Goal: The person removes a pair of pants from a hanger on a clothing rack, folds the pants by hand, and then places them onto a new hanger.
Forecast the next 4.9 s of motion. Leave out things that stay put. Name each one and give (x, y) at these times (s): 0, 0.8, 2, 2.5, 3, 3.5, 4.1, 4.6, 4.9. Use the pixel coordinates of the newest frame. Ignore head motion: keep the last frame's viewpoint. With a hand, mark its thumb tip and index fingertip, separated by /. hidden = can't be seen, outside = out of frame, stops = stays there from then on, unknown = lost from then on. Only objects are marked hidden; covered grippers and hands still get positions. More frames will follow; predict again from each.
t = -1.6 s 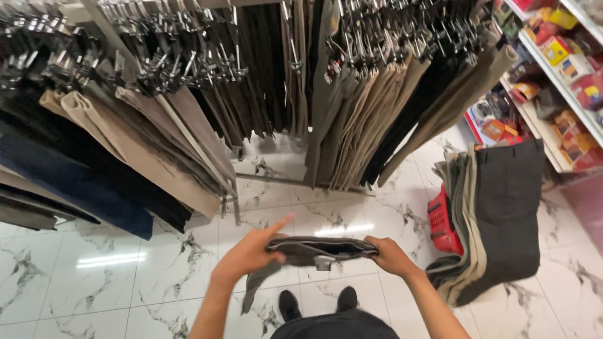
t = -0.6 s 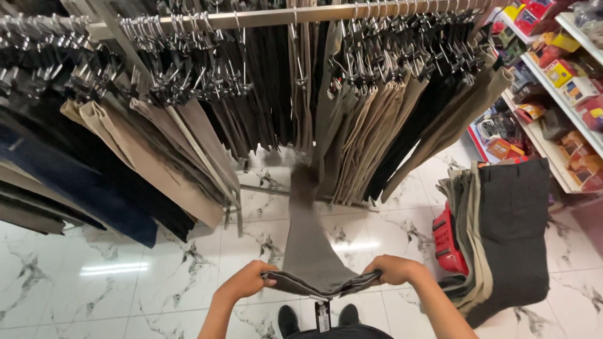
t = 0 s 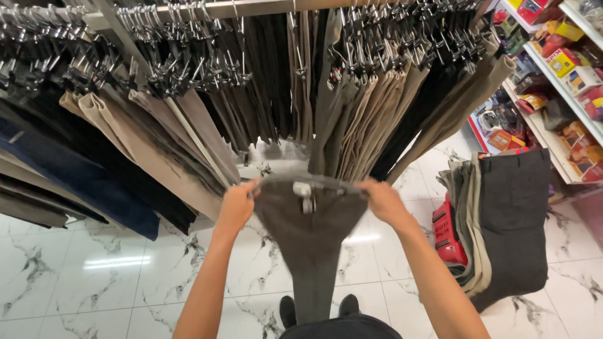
dark gray pants: (309, 231) (316, 275) (317, 263) (310, 196) (317, 255) (310, 226) (311, 196) (314, 207) (323, 219)
left hand: (255, 193)/(259, 184) (266, 258)/(268, 260) (270, 239)/(267, 230) (252, 247)/(276, 232) (257, 231)/(256, 220) (251, 212)/(239, 213) (241, 198)/(239, 187) (256, 194)/(252, 188) (301, 198)/(297, 191)
right hand: (370, 197)/(353, 190) (373, 247)/(367, 252) (372, 222)/(362, 220) (380, 224)/(358, 213) (368, 228)/(362, 217) (371, 209)/(371, 195) (377, 191)/(382, 179) (373, 194)/(379, 180) (342, 206)/(348, 191)

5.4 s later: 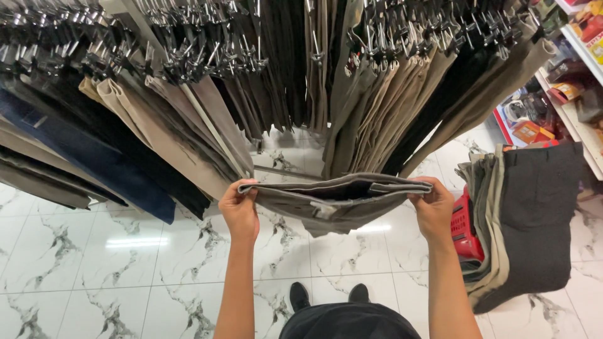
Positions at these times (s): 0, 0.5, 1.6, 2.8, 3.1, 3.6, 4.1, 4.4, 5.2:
dark gray pants: (334, 200) (336, 197) (346, 194) (335, 176) (336, 208) (335, 205) (330, 210) (324, 200) (333, 198)
left hand: (257, 186)/(253, 184) (285, 186)/(279, 180) (315, 181)/(310, 175) (276, 150)/(268, 146) (275, 194)/(269, 185) (274, 185)/(267, 186) (270, 197)/(262, 195) (276, 190)/(268, 187) (302, 183)/(295, 181)
right hand: (402, 190)/(411, 180) (378, 189)/(386, 179) (374, 183)/(380, 173) (403, 158)/(391, 139) (405, 195)/(389, 186) (404, 182)/(393, 170) (403, 191)/(394, 177) (387, 187)/(384, 172) (364, 187)/(358, 172)

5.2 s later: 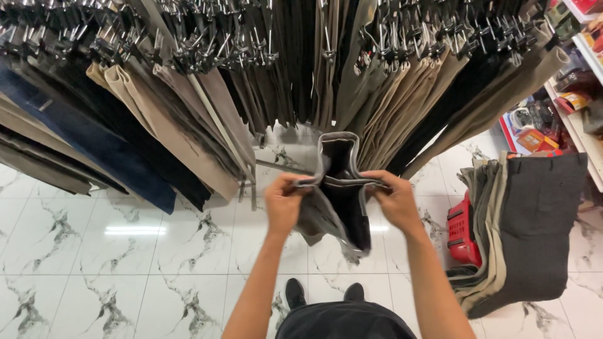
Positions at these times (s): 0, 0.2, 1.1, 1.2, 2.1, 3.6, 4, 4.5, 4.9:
dark gray pants: (337, 198) (335, 204) (336, 208) (337, 222) (328, 215) (336, 216) (281, 200) (301, 216) (289, 191)
left hand: (307, 181)/(300, 179) (262, 184)/(255, 183) (273, 200)/(265, 188) (274, 200)/(269, 189) (335, 203)/(338, 193) (323, 204)/(342, 190) (271, 184)/(279, 167) (294, 181)/(295, 165) (215, 172)/(211, 159)
right hand: (369, 188)/(364, 173) (411, 189)/(406, 175) (418, 205)/(404, 198) (413, 203)/(400, 196) (352, 217)/(352, 182) (360, 222)/(360, 216) (357, 235)/(352, 222) (346, 245)/(346, 243) (383, 210)/(381, 206)

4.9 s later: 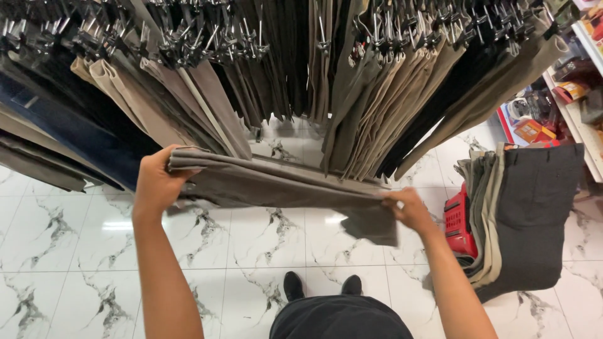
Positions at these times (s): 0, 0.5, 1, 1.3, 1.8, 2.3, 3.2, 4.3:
dark gray pants: (283, 186) (313, 182) (335, 204) (304, 201) (258, 186) (290, 197) (274, 201) (307, 227)
left hand: (205, 169)/(200, 156) (253, 171)/(252, 164) (310, 182)/(328, 178) (279, 160)/(272, 148) (115, 148)/(97, 136) (196, 165)/(189, 160) (112, 182)/(96, 172) (153, 212)/(144, 204)
right hand: (378, 203)/(376, 200) (395, 189)/(391, 178) (380, 227)/(379, 225) (379, 242)/(375, 233) (430, 215)/(422, 215) (419, 211)/(412, 200) (480, 217)/(457, 207) (501, 234)/(481, 220)

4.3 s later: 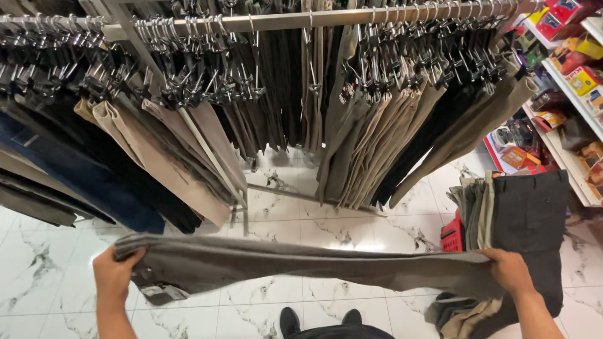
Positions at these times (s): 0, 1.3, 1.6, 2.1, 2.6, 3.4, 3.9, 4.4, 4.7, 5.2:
dark gray pants: (301, 262) (272, 249) (277, 254) (279, 261) (275, 266) (299, 242) (292, 243) (337, 259) (334, 272) (324, 272)
left hand: (144, 250)/(135, 242) (93, 240)/(89, 222) (121, 235)/(122, 225) (118, 258)/(125, 241) (108, 262)/(113, 246) (168, 245)/(165, 233) (103, 248)/(93, 245) (330, 249)/(339, 234) (329, 249)/(322, 245) (262, 250)/(253, 215)
right hand: (496, 264)/(474, 249) (480, 269)/(464, 261) (469, 287)/(456, 278) (450, 296)/(447, 296) (446, 291)/(438, 291) (450, 235)/(441, 225) (495, 238)/(482, 233) (343, 274)/(340, 219) (354, 258)/(354, 255) (366, 256)/(361, 247)

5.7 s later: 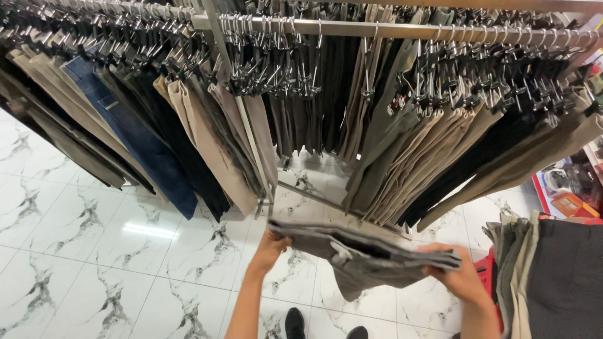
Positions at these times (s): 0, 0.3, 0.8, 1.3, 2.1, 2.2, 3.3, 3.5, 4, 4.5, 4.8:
dark gray pants: (363, 262) (360, 242) (368, 247) (365, 245) (349, 266) (350, 268) (372, 248) (364, 230) (363, 242) (384, 249) (382, 248)
left hand: (292, 239)/(288, 236) (294, 215)/(297, 217) (306, 225)/(306, 221) (373, 251)/(370, 242) (343, 251)/(348, 251) (343, 254)/(346, 251) (306, 236)/(310, 236) (313, 221)/(319, 223) (309, 243)/(301, 246) (309, 259)/(308, 257) (310, 240)/(310, 241)
right hand: (420, 268)/(416, 256) (420, 246)/(420, 235) (435, 241)/(445, 220) (374, 241)/(375, 240) (371, 252)/(378, 252) (374, 250)/(382, 250) (438, 225)/(432, 220) (428, 219)/(418, 216) (447, 214)/(436, 216) (494, 224)/(485, 222) (469, 234)/(466, 228)

